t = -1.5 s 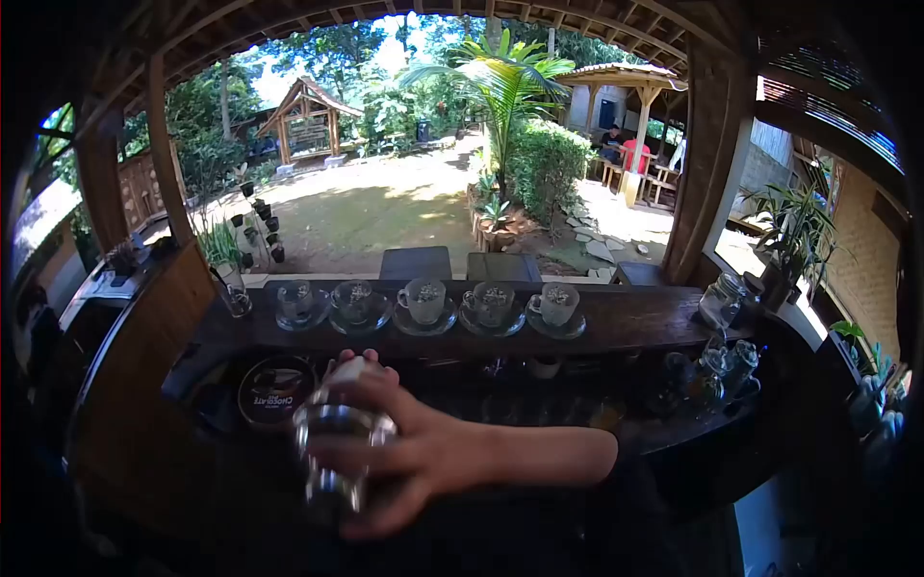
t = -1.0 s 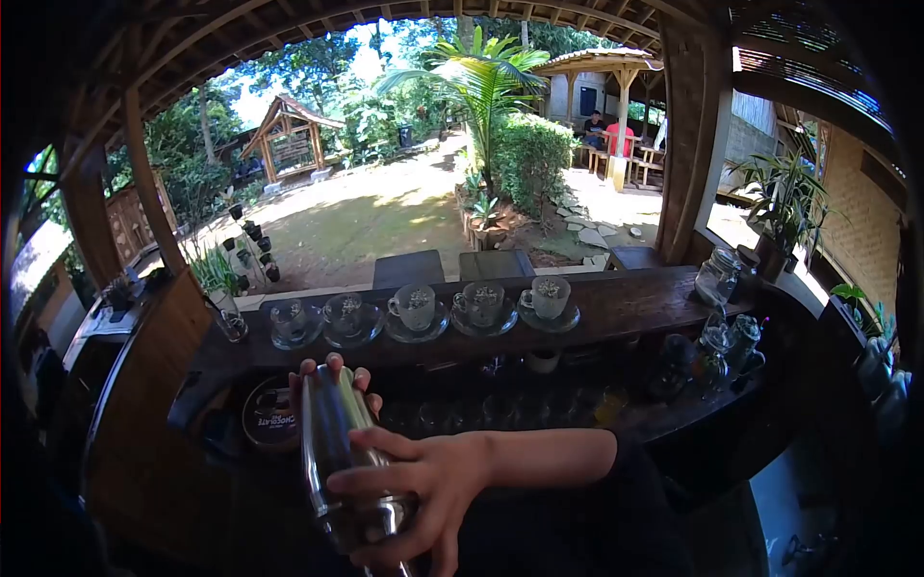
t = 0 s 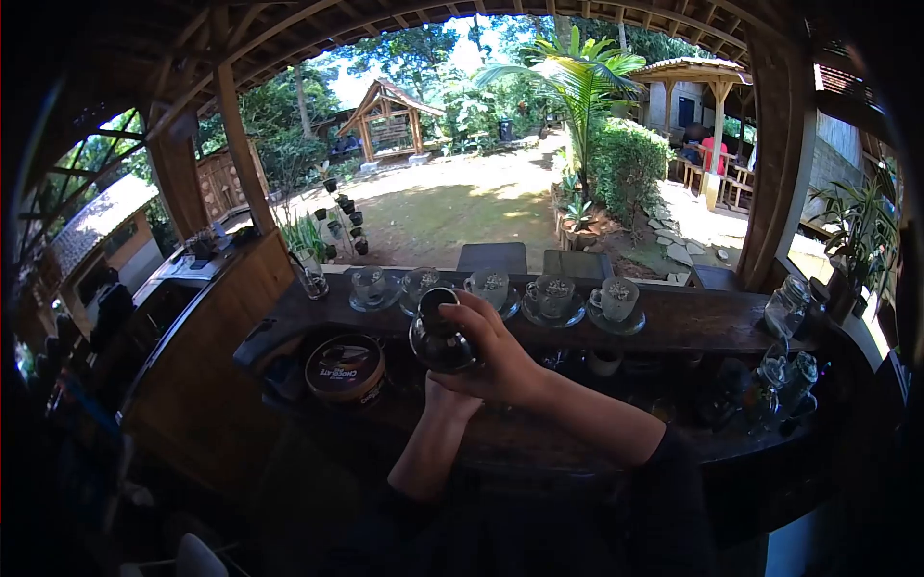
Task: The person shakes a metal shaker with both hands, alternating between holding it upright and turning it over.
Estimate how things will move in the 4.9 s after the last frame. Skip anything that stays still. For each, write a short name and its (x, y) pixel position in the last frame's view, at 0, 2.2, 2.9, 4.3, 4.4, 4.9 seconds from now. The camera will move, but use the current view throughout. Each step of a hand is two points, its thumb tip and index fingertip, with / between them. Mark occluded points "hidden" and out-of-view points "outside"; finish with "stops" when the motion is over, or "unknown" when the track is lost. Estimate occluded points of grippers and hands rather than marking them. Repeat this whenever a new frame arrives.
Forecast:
steel cocktail shaker: (445, 335) (495, 351) (480, 399) (842, 395) (851, 441) (851, 444)
left hand: (434, 333)/(448, 316) (470, 355)/(486, 341) (461, 329)/(484, 317) (811, 342)/(818, 359) (842, 348)/(846, 358) (851, 334)/(857, 335)
right hand: (439, 378)/(441, 311) (507, 414)/(512, 367) (497, 450)/(495, 460) (816, 408)/(877, 435) unknown

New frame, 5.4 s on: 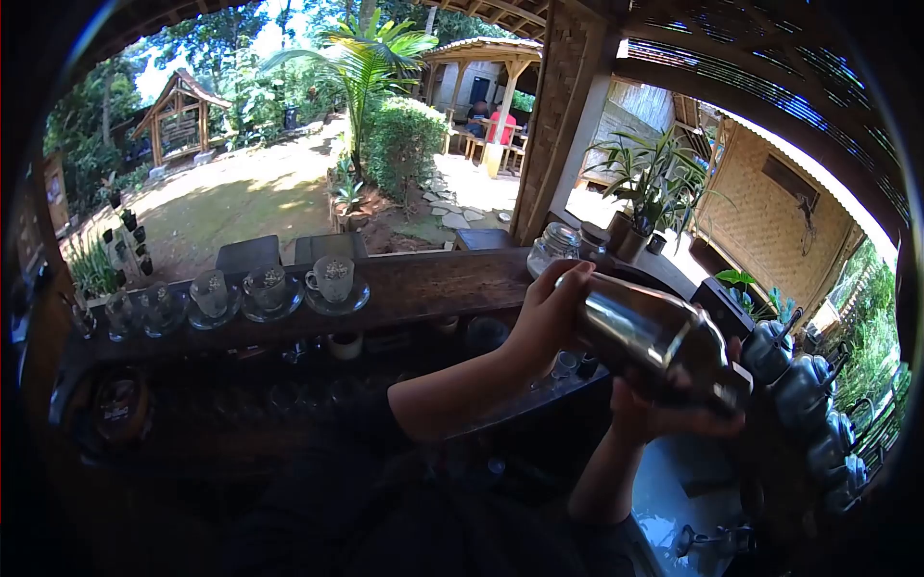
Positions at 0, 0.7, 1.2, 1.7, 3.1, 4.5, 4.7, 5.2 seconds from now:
steel cocktail shaker: (660, 343) (674, 379) (659, 345) (651, 341) (606, 396) (146, 362) (139, 438) (136, 478)
left hand: (586, 272)/(591, 273) (591, 285)/(597, 279) (605, 292)/(606, 289) (588, 304)/(595, 308) (552, 271)/(578, 265) (137, 342)/(150, 319) (111, 372)/(121, 343) (85, 399)/(92, 374)
right hand: (613, 369)/(741, 375) (628, 412)/(743, 373) (622, 365)/(738, 385) (621, 377)/(730, 368) (579, 334)/(697, 344) (155, 425)/(120, 393) (177, 501)/(130, 497) (195, 551)/(137, 544)

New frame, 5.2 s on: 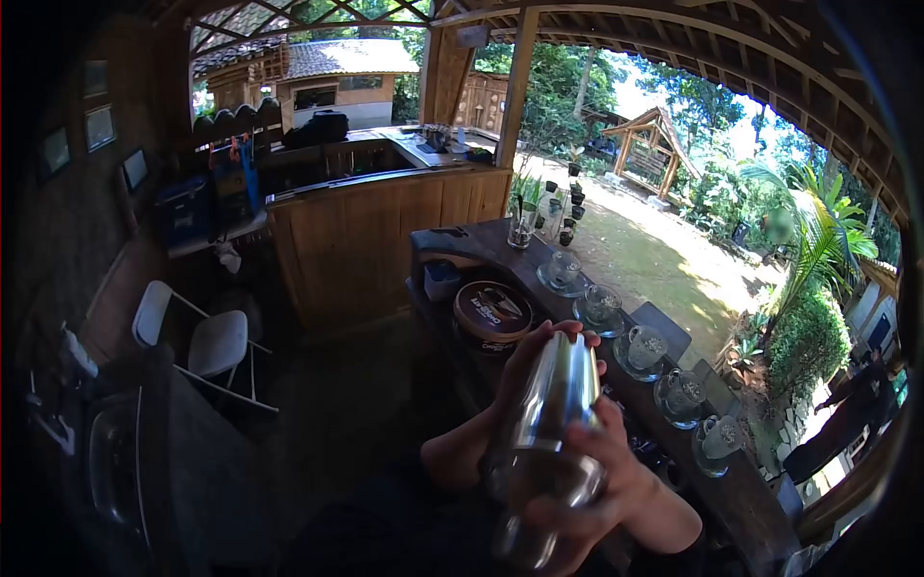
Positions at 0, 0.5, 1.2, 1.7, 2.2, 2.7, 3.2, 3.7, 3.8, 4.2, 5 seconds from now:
steel cocktail shaker: (550, 440) (568, 382) (523, 414) (536, 363) (562, 325) (572, 330) (552, 359) (560, 381) (585, 376) (658, 473) hidden
left hand: (546, 327)/(576, 328) (558, 343)/(584, 345) (549, 317)/(577, 322) (557, 300)/(578, 306) (555, 328)/(567, 315) (578, 306)/(596, 313) (583, 321)/(606, 326) (594, 304)/(616, 321) (604, 315)/(629, 327) (686, 397)/(710, 404) unknown
right hand: (522, 522)/(532, 501) (544, 446)/(569, 425) (496, 490)/(479, 483) (520, 416)/(510, 391) (544, 359)/(537, 330) (544, 372)/(547, 332) (537, 405)/(513, 389) (526, 446)/(492, 457) (559, 438)/(553, 431) (626, 535)/(629, 548) unknown

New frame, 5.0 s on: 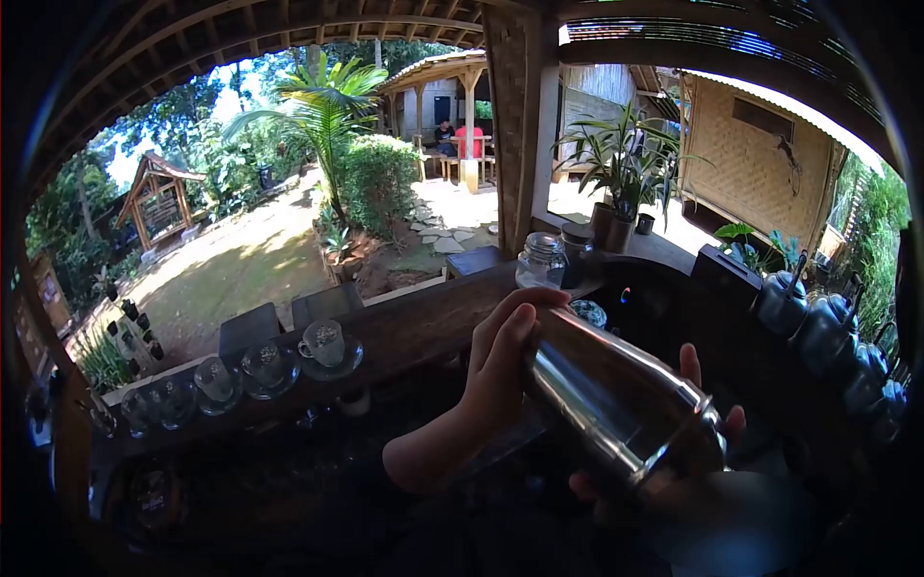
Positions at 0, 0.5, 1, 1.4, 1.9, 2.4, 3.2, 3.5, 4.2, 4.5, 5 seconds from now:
steel cocktail shaker: (628, 408) (672, 346) (616, 313) (570, 315) (493, 424) (409, 526) (519, 469) (576, 359) (568, 303) (569, 324) (473, 321)
left hand: (520, 301)/(552, 298) (605, 360)/(603, 335) (610, 366)/(606, 348) (453, 289)/(506, 284) (370, 318)/(436, 298) (305, 354)/(394, 327) (428, 321)/(506, 304) (476, 298)/(519, 300) (479, 290)/(512, 294) (484, 291)/(515, 295) (393, 313)/(426, 314)
right hand: (586, 422)/(723, 338) (639, 408)/(766, 347) (567, 341)/(713, 346) (540, 342)/(703, 356) (408, 481)/(571, 407) outside/(489, 401) (446, 492)/(611, 467) (510, 432)/(680, 377) (544, 330)/(657, 286) (530, 362)/(661, 335) (435, 371)/(555, 290)

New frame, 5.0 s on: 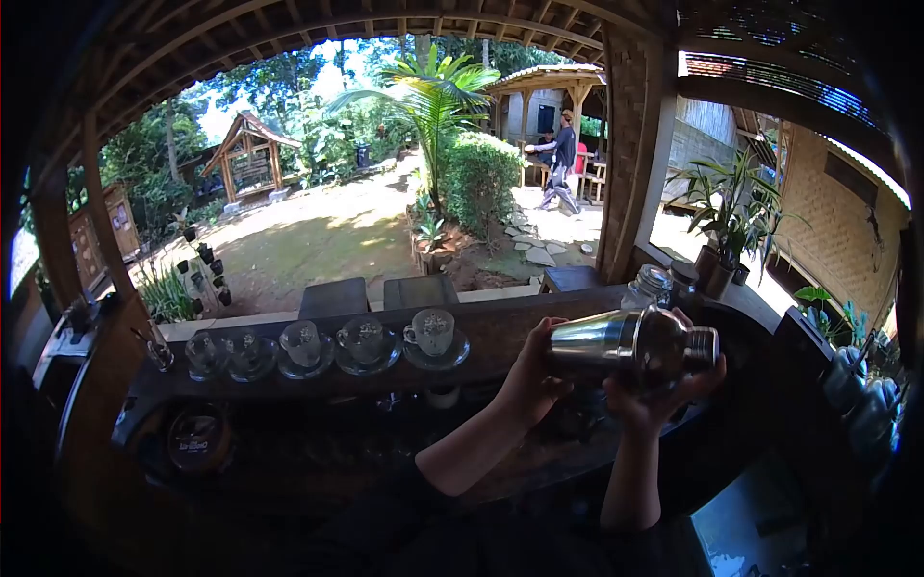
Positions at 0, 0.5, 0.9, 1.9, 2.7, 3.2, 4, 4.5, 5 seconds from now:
steel cocktail shaker: (632, 346) (336, 462) (216, 511) (188, 452) (177, 496) (182, 539) (179, 505) (195, 487) (292, 431)
left hand: (549, 322)/(572, 329) (310, 386)/(333, 380) (207, 441)/(217, 433) (200, 446)/(210, 430) (177, 444)/(185, 431) (159, 445)/(166, 445) (174, 426)/(185, 426) (191, 417)/(198, 416) (293, 419)/(310, 403)
right hand: (600, 388)/(714, 333) (354, 535)/(300, 476) (237, 545)/outside (195, 482)/(149, 484) (192, 524)/(154, 533) (212, 572)/outside (197, 546)/(167, 561) (221, 547)/(198, 555) (296, 480)/(260, 448)

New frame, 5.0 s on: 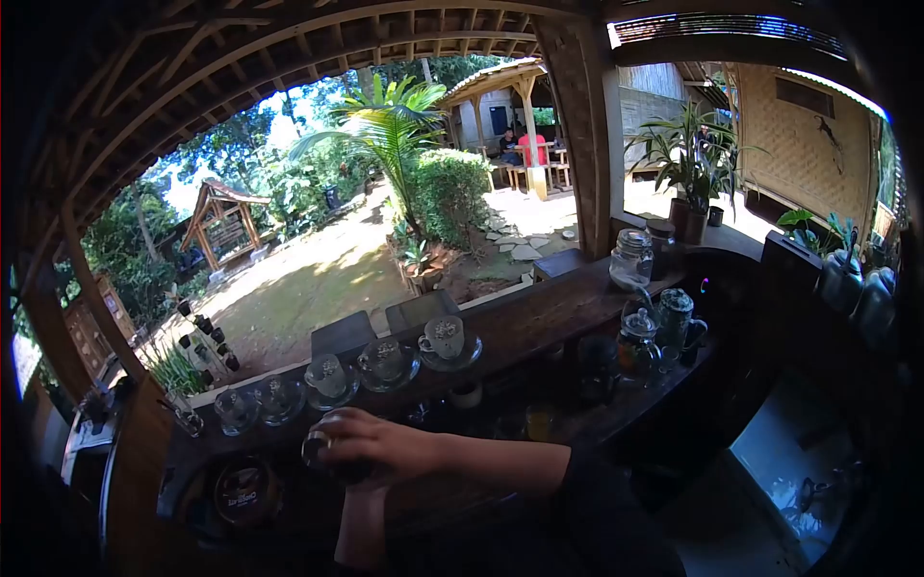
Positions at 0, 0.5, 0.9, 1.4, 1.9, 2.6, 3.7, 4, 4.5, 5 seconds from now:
steel cocktail shaker: (342, 444) (615, 329) (704, 309) (729, 355) (734, 355) (728, 366) (625, 419) (600, 383) (618, 408) (672, 346)
left hand: (338, 438)/(350, 421) (541, 312)/(562, 321) (637, 289)/(653, 298) (669, 286)/(679, 287) (677, 283)/(687, 293) (670, 280)/(685, 284) (551, 307)/(585, 305) (512, 314)/(548, 319) (561, 312)/(590, 314) (603, 301)/(628, 305)
right hand: (357, 483)/(321, 456) (591, 368)/(691, 313) (685, 365)/(784, 326) (693, 388)/(782, 350) (699, 365)/(774, 370) (718, 388)/(773, 331) (578, 455)/(697, 430) (573, 477)/(680, 369) (575, 454)/(696, 403) (645, 402)/(732, 359)

